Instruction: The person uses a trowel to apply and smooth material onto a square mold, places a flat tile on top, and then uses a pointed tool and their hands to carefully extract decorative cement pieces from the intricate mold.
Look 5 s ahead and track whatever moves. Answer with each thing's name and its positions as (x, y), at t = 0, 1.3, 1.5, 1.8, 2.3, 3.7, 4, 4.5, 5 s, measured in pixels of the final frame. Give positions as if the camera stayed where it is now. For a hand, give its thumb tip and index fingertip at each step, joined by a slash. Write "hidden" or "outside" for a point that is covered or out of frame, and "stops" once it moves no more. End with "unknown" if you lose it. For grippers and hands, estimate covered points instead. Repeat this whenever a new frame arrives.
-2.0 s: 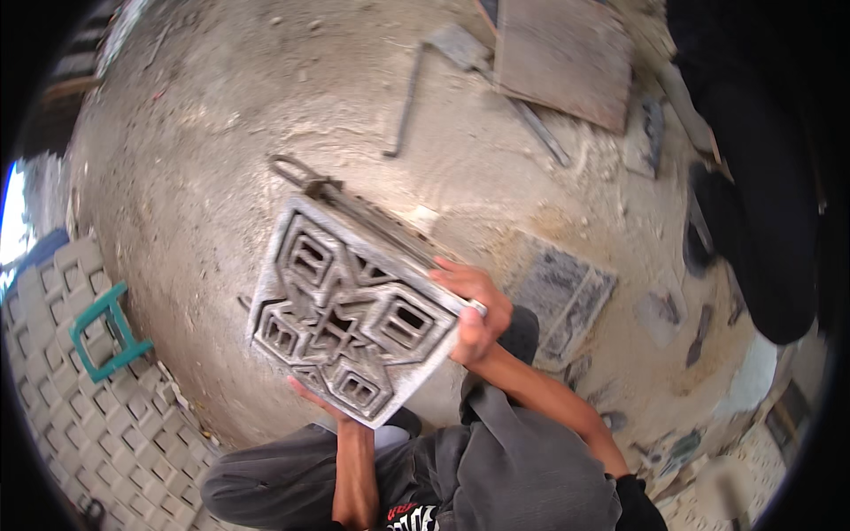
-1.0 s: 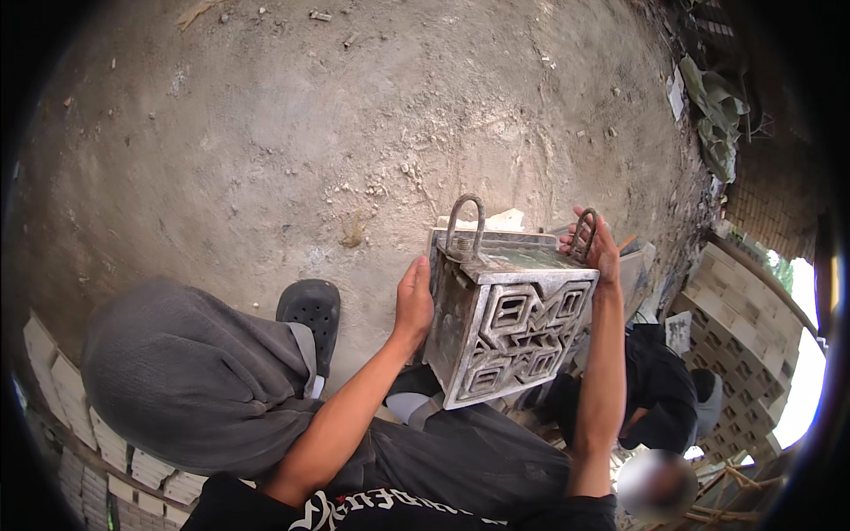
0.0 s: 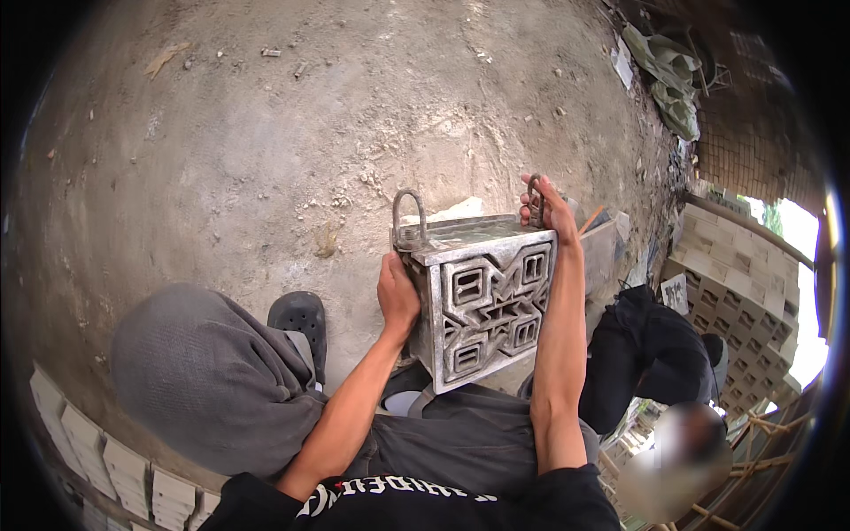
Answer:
green-handled trowel: hidden hidden hidden hidden hidden (415, 411) (413, 408) (500, 425) (641, 390)
left hand: (394, 254)/(405, 262) (398, 273)/(418, 281) (394, 272)/(418, 284) (394, 273)/(415, 292) (410, 299)/(413, 290) (462, 159)/(481, 132) (526, 192)/(552, 176) (502, 263)/(527, 243) (447, 265)/(463, 224)
right hand: (545, 177)/(525, 178) (542, 331)/(533, 302) (541, 332)/(531, 304) (541, 331)/(532, 310) (532, 335)/(527, 322) (407, 424)/(412, 424) (412, 412)/(417, 412) (503, 424)/(500, 425) (685, 375)/(644, 402)

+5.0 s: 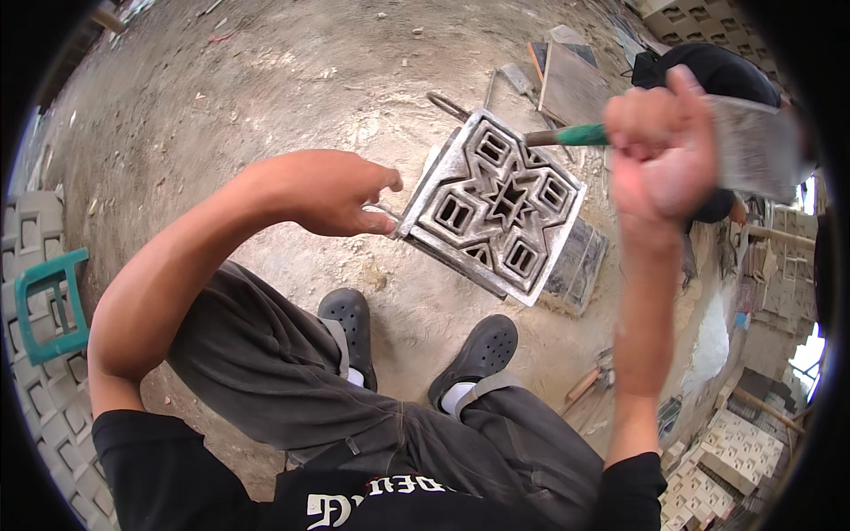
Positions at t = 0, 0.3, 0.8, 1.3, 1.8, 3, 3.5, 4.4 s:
green-handled trowel: (684, 139) (599, 131) (601, 126) (575, 151) (557, 179) (611, 237) (655, 200) (627, 147)
left hand: (393, 225)/(393, 188) (393, 237)/(394, 195) (391, 240)/(393, 203) (393, 235)/(394, 201) (393, 234)/(392, 202) (404, 229)/(402, 197) (417, 232)/(414, 199) (421, 228)/(420, 192)
right hand: (670, 76)/(671, 147) (565, 89)/(579, 145) (567, 83)/(578, 140) (521, 122)/(531, 169) (544, 148)/(555, 198) (598, 214)/(602, 256) (636, 169)/(631, 213) (598, 112)/(592, 150)

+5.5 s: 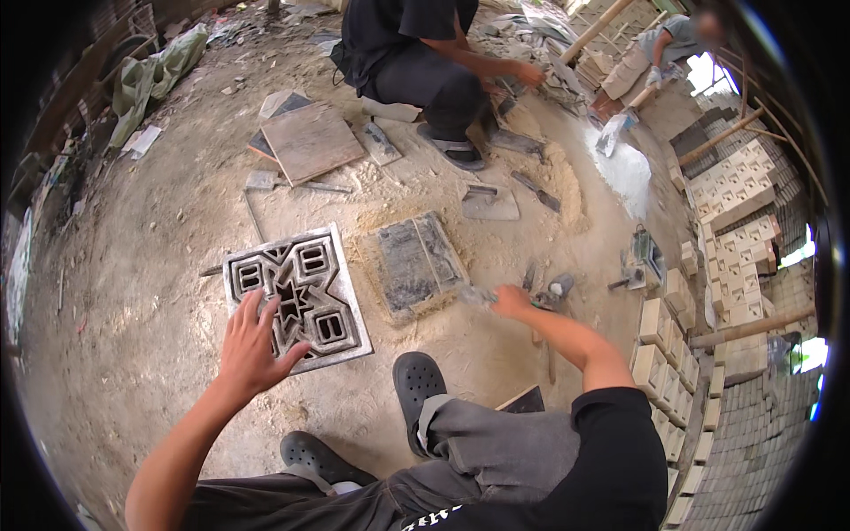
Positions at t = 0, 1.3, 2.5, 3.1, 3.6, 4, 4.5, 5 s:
green-handled trowel: (486, 297) hidden (457, 334) stops
hooked metal rod: (252, 216) (257, 224) (273, 103) (236, 262) (257, 263) (268, 263) (250, 307) (254, 322)
left hand: (300, 350)/(273, 303) (321, 313)/(293, 273) (279, 310)/(274, 273) (278, 313)/(277, 286) (279, 303)/(290, 286) (298, 301)/(301, 289) (307, 307)/(305, 295) (318, 333)/(270, 270)
right hand: (486, 304)/(493, 298) (259, 238)/(274, 237) (290, 83)/(278, 105) (277, 156)/(298, 212) (299, 171)/(309, 222) (293, 168)/(303, 206) (312, 243)/(326, 288) (317, 247)/(330, 294)

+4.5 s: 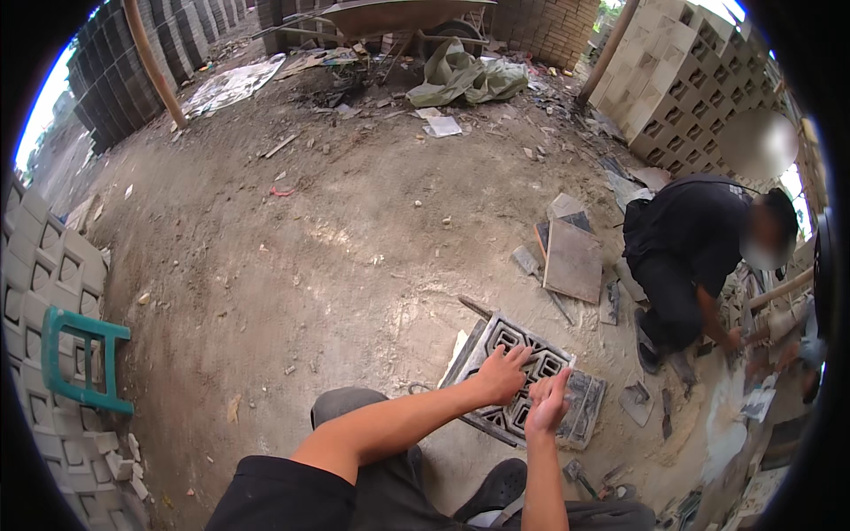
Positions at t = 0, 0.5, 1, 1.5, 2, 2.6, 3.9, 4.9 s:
hooked metal rod: (545, 392) (542, 401) (540, 398) (545, 397) (549, 384) (514, 429) (553, 390) (621, 429)
left hand: (511, 390)/(513, 379) (504, 411)/(512, 348) stops
right hand: (571, 369)/(552, 399) (573, 375)/(552, 405) (568, 373)/(547, 404) (571, 372)/(547, 390) (568, 354)/(553, 383) (517, 411)/(504, 428) (590, 359)/(581, 390) (652, 387)/(648, 426)

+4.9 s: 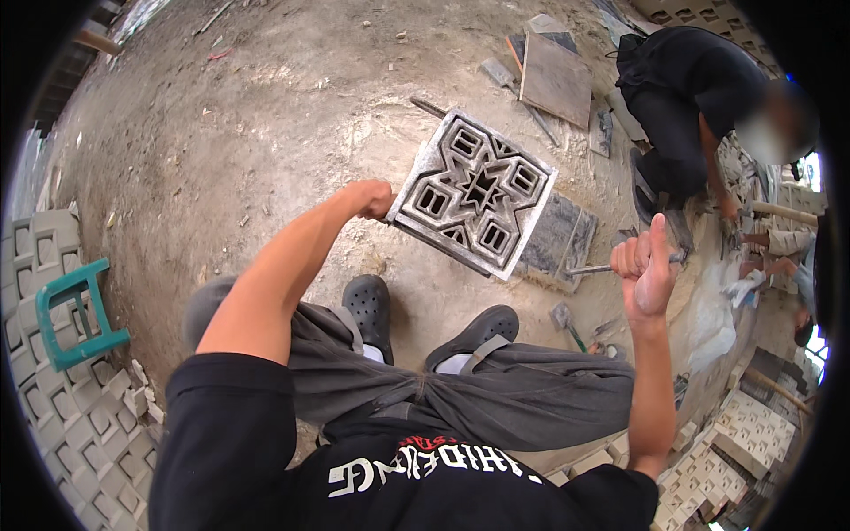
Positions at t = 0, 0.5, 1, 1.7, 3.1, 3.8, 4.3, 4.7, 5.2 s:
hooked metal rod: (622, 265) (655, 271) (666, 309) (657, 320) (548, 215) (537, 240) (583, 238) (696, 245) (650, 285)
rectangular two-slot mold insert: (494, 238) (494, 238) (494, 238) (494, 238) (494, 238) (494, 238) (509, 234) (570, 207) (578, 311)
left hand: (398, 200)/(373, 210) (439, 98)/(435, 97) (456, 91)/(430, 104) (452, 100)/(422, 115) (478, 270)/(503, 196) (497, 271)/(512, 202) (504, 257)/(521, 209) (550, 239)/(559, 194) (558, 333)/(547, 300)
right hand: (663, 217)/(655, 271) (682, 240)/(670, 284) (701, 291)/(679, 327) (688, 301)/(669, 336) (588, 148)/(577, 190) (562, 214)/(564, 258) (653, 196)/(634, 254) (801, 235)/(770, 296) (700, 226)/(673, 261)

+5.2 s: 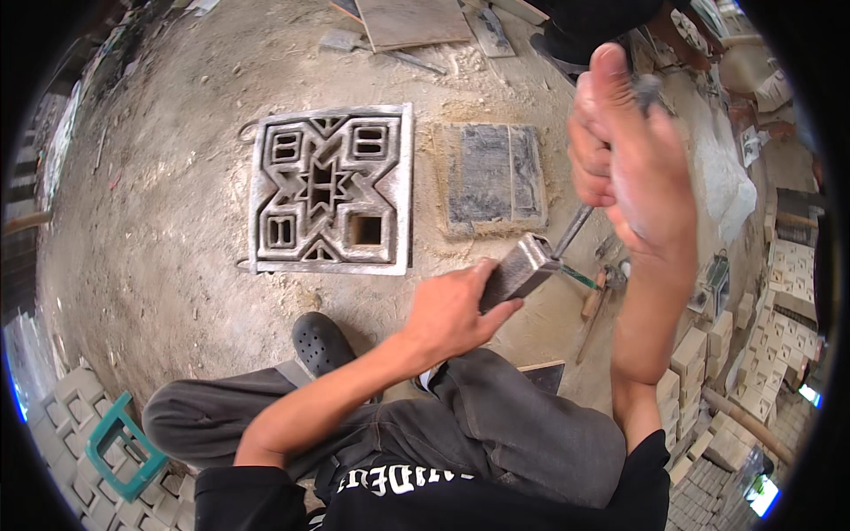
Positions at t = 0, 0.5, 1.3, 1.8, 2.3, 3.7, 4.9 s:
hooked metal rod: (591, 199) (646, 218) (648, 221) (332, 253) (259, 183) (225, 210) (278, 255)
rectangular two-slot mold insert: (518, 273) (545, 248) (576, 229) stops
left hand: (514, 306)/(486, 267) (541, 262)/(536, 233) (568, 273)/(568, 260) (338, 283)/(322, 226) (313, 280)/(316, 180) (340, 268)/(318, 178) (355, 264)/(361, 201)
right hand: (626, 43)/(616, 134) (698, 142)/(678, 161) (716, 166)/(692, 190) (305, 45)/(393, 172) (220, 102)/(262, 160) (192, 212)/(237, 219) (239, 234)/(288, 283)

